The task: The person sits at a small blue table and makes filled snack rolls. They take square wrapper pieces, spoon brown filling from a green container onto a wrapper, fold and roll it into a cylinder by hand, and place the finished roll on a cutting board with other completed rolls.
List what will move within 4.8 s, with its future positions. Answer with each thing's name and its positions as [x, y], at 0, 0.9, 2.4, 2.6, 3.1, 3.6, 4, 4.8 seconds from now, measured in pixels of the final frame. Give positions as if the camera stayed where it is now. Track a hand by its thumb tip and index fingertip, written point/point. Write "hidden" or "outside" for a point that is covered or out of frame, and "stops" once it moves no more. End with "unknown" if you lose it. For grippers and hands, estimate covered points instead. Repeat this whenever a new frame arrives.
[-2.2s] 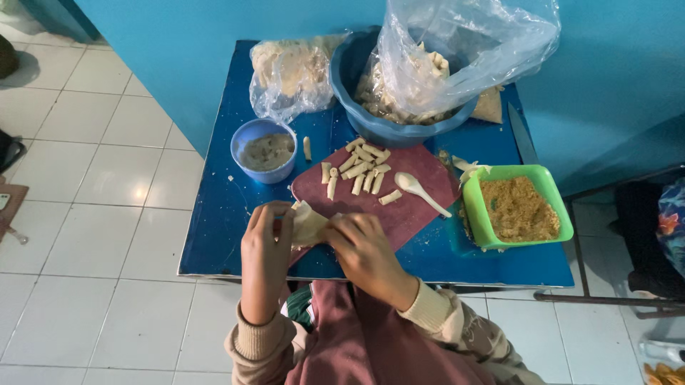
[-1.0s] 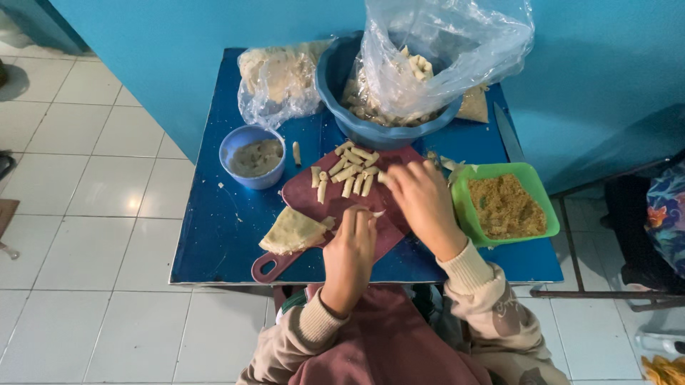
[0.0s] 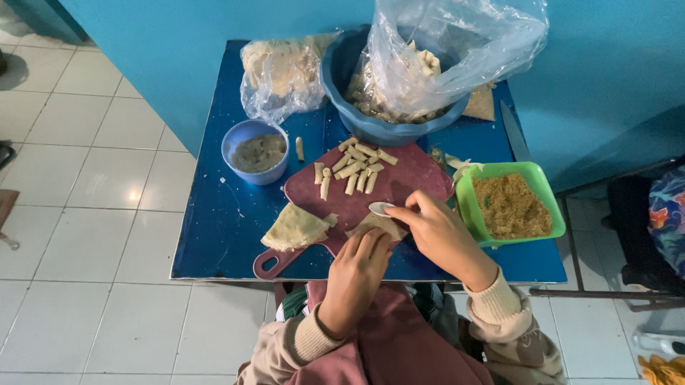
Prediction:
white plastic spoon: [390, 211] [390, 203] [400, 190] stops
left hand: [386, 255]/[389, 235] [386, 254]/[389, 238] [355, 237]/[344, 236] [356, 237]/[347, 234] [365, 240]/[348, 222] [365, 243]/[348, 221] [368, 245]/[349, 220] [370, 245]/[368, 241]
right hand: [411, 223]/[388, 211] [401, 221]/[386, 207] [483, 217]/[483, 214] [486, 216]/[486, 211] [476, 200]/[481, 199] [371, 240]/[372, 230] [374, 244]/[369, 232] [391, 236]/[397, 227]

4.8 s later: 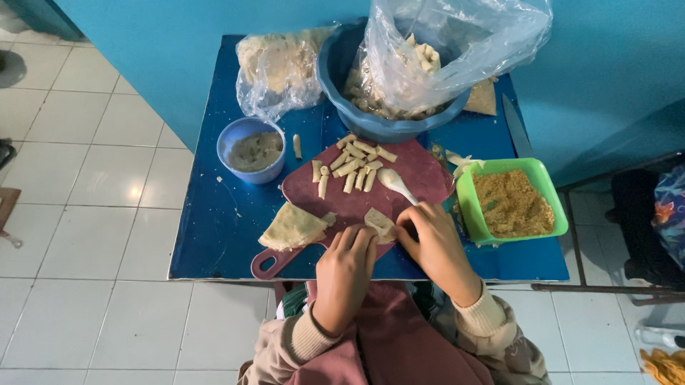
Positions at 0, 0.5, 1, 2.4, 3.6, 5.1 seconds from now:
thin pastry wrapper: [379, 227] [377, 227] [376, 227] [384, 213] [397, 208] [371, 213]
left hand: [374, 240]/[372, 236] [373, 243]/[372, 234] [371, 241]/[368, 231] [383, 225]/[377, 222] [386, 220]/[391, 209] [315, 234]/[311, 218]
right hand: [395, 231]/[401, 222] [394, 227]/[390, 218] [387, 237]/[382, 228] [390, 224]/[391, 217] [405, 220]/[400, 209] [376, 221]/[376, 211]

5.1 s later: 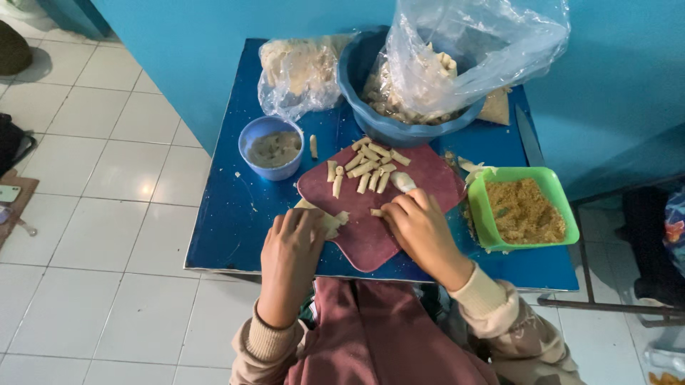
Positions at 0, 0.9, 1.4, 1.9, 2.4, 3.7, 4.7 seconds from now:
white plastic spoon: [409, 186] [409, 186] [423, 178] [395, 208] [395, 199] [417, 200] [417, 200]
thin pastry wrapper: [378, 213] [400, 178] stops
thin pastry wrapper: [310, 212] [267, 202] [389, 216] [385, 223] [383, 222] [387, 227] [387, 227]
left hand: [323, 231]/[319, 215] [253, 197]/[252, 195] [394, 229]/[392, 223] [380, 252]/[385, 232] [379, 252]/[385, 233] [368, 255]/[378, 235] [366, 237]/[356, 233]
right hand: [383, 221]/[383, 212] [343, 241]/[326, 219] [427, 190]/[432, 174] [412, 225]/[396, 207] [406, 222]/[389, 202] [497, 199]/[496, 195] [504, 199]/[506, 199]

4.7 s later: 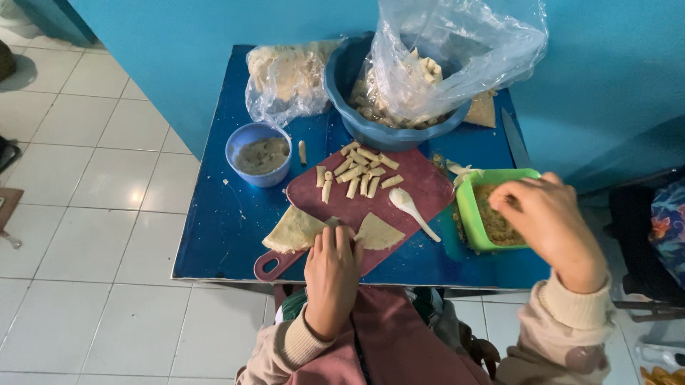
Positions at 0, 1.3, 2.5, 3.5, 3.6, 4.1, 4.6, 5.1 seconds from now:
thin pastry wrapper: [378, 232] [375, 234] [371, 235] [370, 228] [370, 227] [369, 224] [368, 219] [368, 211]
left hand: [358, 241]/[348, 238] [367, 244]/[355, 227] [369, 253]/[364, 239] [366, 230]/[363, 229] [364, 231]/[364, 227] [367, 237]/[366, 228] [364, 232]/[367, 208] [355, 229]/[361, 192]
right hand: [493, 201]/[495, 202] [395, 235]/[394, 227] [382, 246]/[374, 235] [378, 236]/[379, 227] [379, 237]/[378, 228] [382, 240]/[379, 228] [379, 236]/[374, 222] [378, 229]/[369, 201]

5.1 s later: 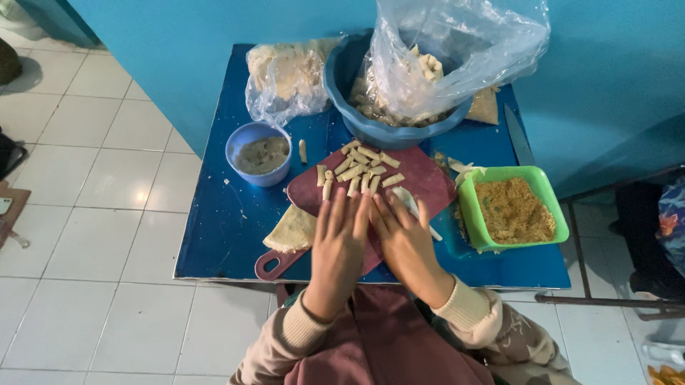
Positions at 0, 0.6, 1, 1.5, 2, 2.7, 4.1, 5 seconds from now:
white plastic spoon: [412, 207] [412, 207] [412, 207] [412, 207] [412, 207] [412, 207] [386, 207] [407, 191]
thin pastry wrapper: [370, 209] [384, 192] [393, 181] stops
thin pastry wrapper: hidden [315, 222] [313, 222] [312, 224] [306, 219] [238, 202] [368, 224] [379, 225]
left hand: [357, 227]/[363, 190] [322, 241]/[315, 223] [318, 235]/[310, 231] [303, 231]/[300, 226] [302, 229]/[302, 224] [215, 200]/[215, 200] [380, 259]/[387, 234] [388, 263]/[390, 236]
right hand: [381, 227]/[372, 199] [383, 185]/[378, 160] [347, 240]/[339, 222] [337, 245]/[326, 226] [333, 249]/[314, 230] [330, 252]/[315, 236] [400, 229]/[383, 209] [426, 213]/[414, 203]

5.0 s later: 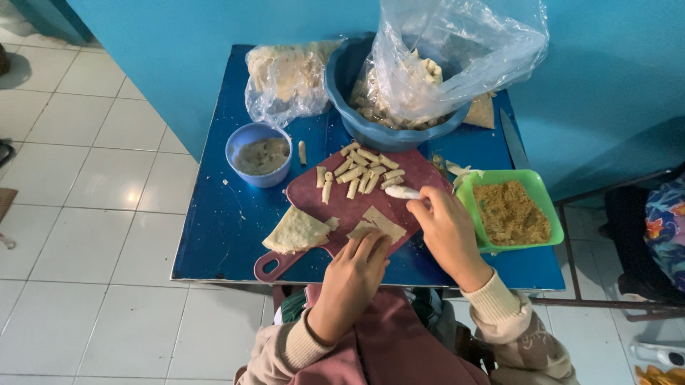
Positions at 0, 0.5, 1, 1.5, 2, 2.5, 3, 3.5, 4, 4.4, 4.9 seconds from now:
left hand: [387, 264]/[388, 238] [354, 249]/[352, 235] [357, 240]/[349, 234] [361, 237]/[354, 228] [362, 238]/[354, 226] [366, 244]/[354, 223] [369, 243]/[354, 220] [365, 250]/[367, 236] [366, 254]/[377, 233] [371, 244]/[367, 227] [368, 252]/[367, 241]
right hand: [423, 215]/[412, 206] [423, 231]/[412, 220] [480, 219]/[481, 211] [496, 216]/[495, 212] [460, 206]/[463, 205] [373, 240]/[373, 230] [380, 239]/[380, 228] [397, 237]/[401, 228] [396, 234]/[401, 227] [390, 235]/[386, 226] [385, 243]/[380, 231]

